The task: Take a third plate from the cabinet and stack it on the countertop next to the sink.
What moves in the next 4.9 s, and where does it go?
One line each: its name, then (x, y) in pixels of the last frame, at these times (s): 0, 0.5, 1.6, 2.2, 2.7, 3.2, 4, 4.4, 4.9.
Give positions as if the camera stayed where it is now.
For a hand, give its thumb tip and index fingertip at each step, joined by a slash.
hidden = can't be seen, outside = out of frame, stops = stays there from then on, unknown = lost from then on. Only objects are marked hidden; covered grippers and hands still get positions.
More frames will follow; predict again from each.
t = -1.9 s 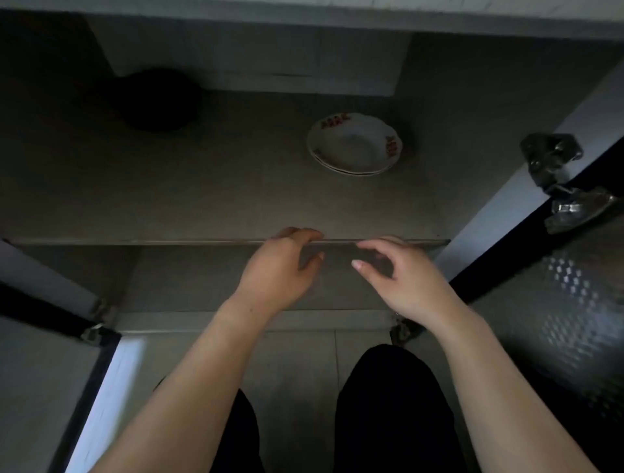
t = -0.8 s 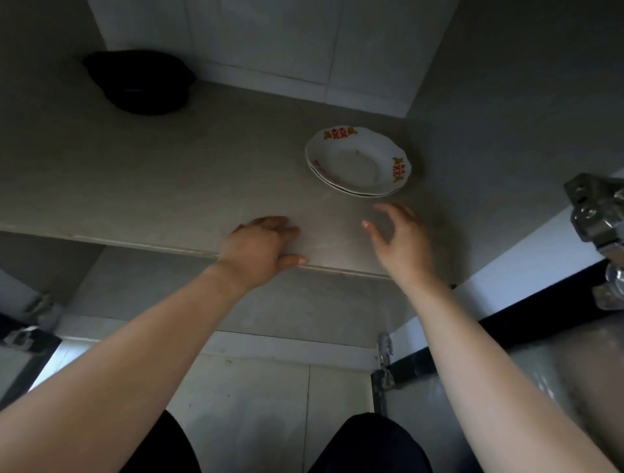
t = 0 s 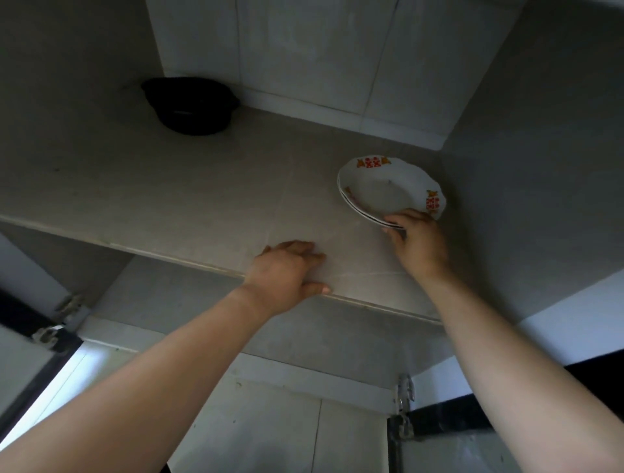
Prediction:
white plates with red and orange pattern: (391, 191) (389, 209) (399, 259) (391, 272) (393, 270) (386, 281) (371, 295) (322, 312) (203, 335)
left hand: (331, 285)/(327, 247) (330, 286)/(326, 248) (346, 252)/(342, 229) (333, 262)/(335, 239) (334, 262)/(339, 234) (326, 273)/(324, 241) (311, 282)/(315, 244) (257, 306)/(260, 262) (134, 342)/(130, 289)
right hand: (388, 228)/(386, 219) (390, 251)/(385, 243) (397, 318)/(393, 305) (422, 299)/(430, 281) (439, 280)/(444, 269) (437, 295)/(440, 273) (419, 310)/(430, 284) (382, 318)/(397, 287) (288, 326)/(305, 284)

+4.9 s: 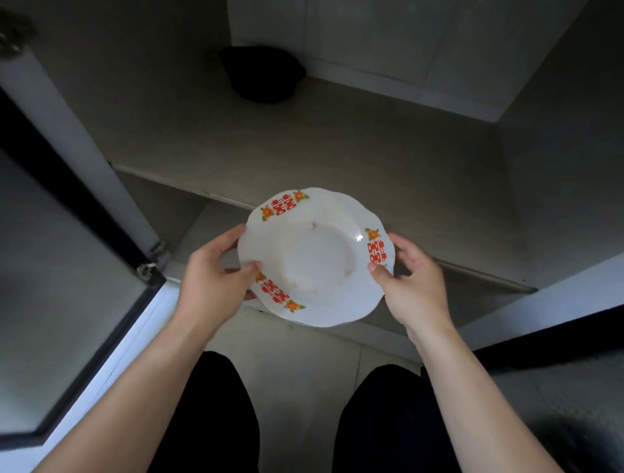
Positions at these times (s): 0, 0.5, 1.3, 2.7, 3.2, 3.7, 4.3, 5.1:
white plates with red and orange pattern: (316, 257) (9, 248) hidden hidden hidden hidden hidden hidden
left hand: (257, 262)/(252, 223) outside unknown
right hand: (370, 261)/(383, 230) (176, 244)/(177, 162) unknown

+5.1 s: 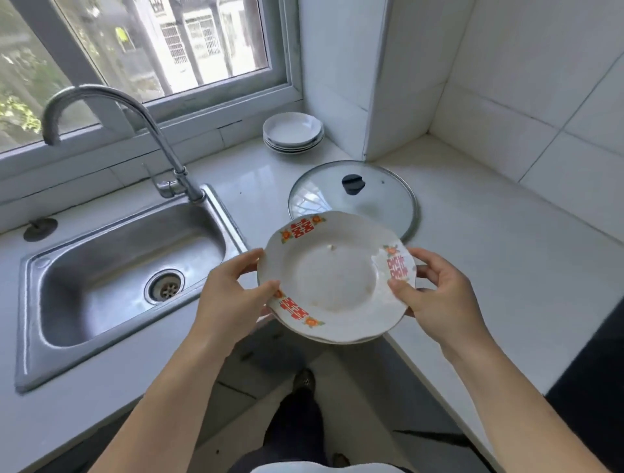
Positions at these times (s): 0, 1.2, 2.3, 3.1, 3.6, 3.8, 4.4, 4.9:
white plates with red and orange pattern: (336, 277) (292, 138) (292, 124) (290, 116) stops
left hand: (277, 279)/(268, 246) (257, 141)/(258, 117) (267, 127)/(262, 117) (284, 126)/(285, 121) (286, 141)/(285, 137) (284, 144)/(284, 140) (280, 137)/(282, 130) (299, 137)/(304, 124)
right hand: (388, 278)/(401, 249) (323, 141)/(333, 128) (317, 128)/(317, 115) (302, 128)/(303, 122) (307, 145)/(304, 140) (308, 147)/(306, 142) (303, 131)/(303, 125) (317, 146)/(321, 143)

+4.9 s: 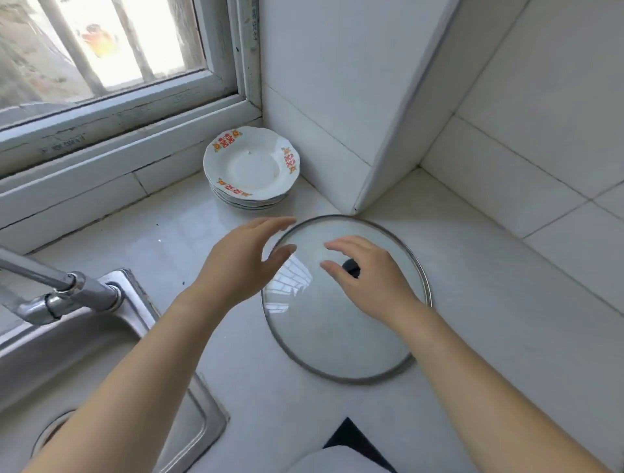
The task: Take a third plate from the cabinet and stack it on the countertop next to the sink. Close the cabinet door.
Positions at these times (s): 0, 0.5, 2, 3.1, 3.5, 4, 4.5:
left hand: (292, 245)/(295, 217) (443, 355)/(454, 328) unknown
right hand: (322, 261)/(323, 245) (476, 392)/(471, 365) unknown

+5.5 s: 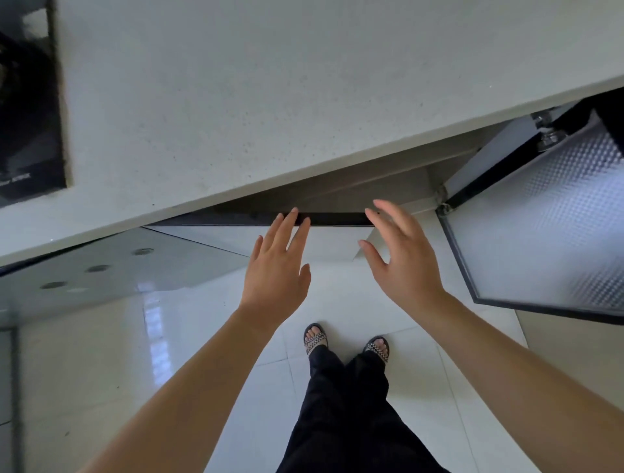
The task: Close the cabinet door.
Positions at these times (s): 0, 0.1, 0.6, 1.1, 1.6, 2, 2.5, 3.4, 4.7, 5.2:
black-framed grey cabinet door: (263, 234) (264, 235) (271, 224) (262, 227) (261, 219) stops
black-framed grey cabinet door: (546, 229) (546, 229) (546, 229) (546, 229) (546, 229) (528, 225) (493, 212) (467, 206) (438, 190) (428, 187)
left hand: (305, 260)/(302, 213) (305, 260)/(302, 212) (313, 253)/(309, 201) (343, 232)/(348, 168) (603, 244)/(620, 197) outside outside outside (468, 237)/(446, 205) (451, 223)/(417, 182)
right hand: (364, 239)/(369, 212) (361, 246)/(368, 213) (351, 238)/(366, 195) (402, 226)/(430, 178) outside outside outside outside (528, 223)/(513, 167) (496, 195)/(487, 145)

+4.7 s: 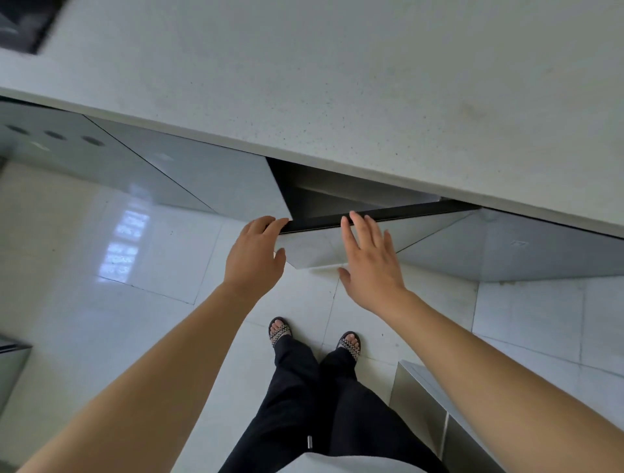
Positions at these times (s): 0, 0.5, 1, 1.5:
black-framed grey cabinet door: (375, 232) (368, 222) (367, 218) (368, 215)
left hand: (280, 245)/(282, 214) (284, 232)/(275, 187) (271, 210)/(278, 164) (271, 211)/(279, 167)
right hand: (339, 264)/(348, 214) (332, 231)/(345, 190) (328, 230)/(349, 185) (333, 221)/(348, 176)

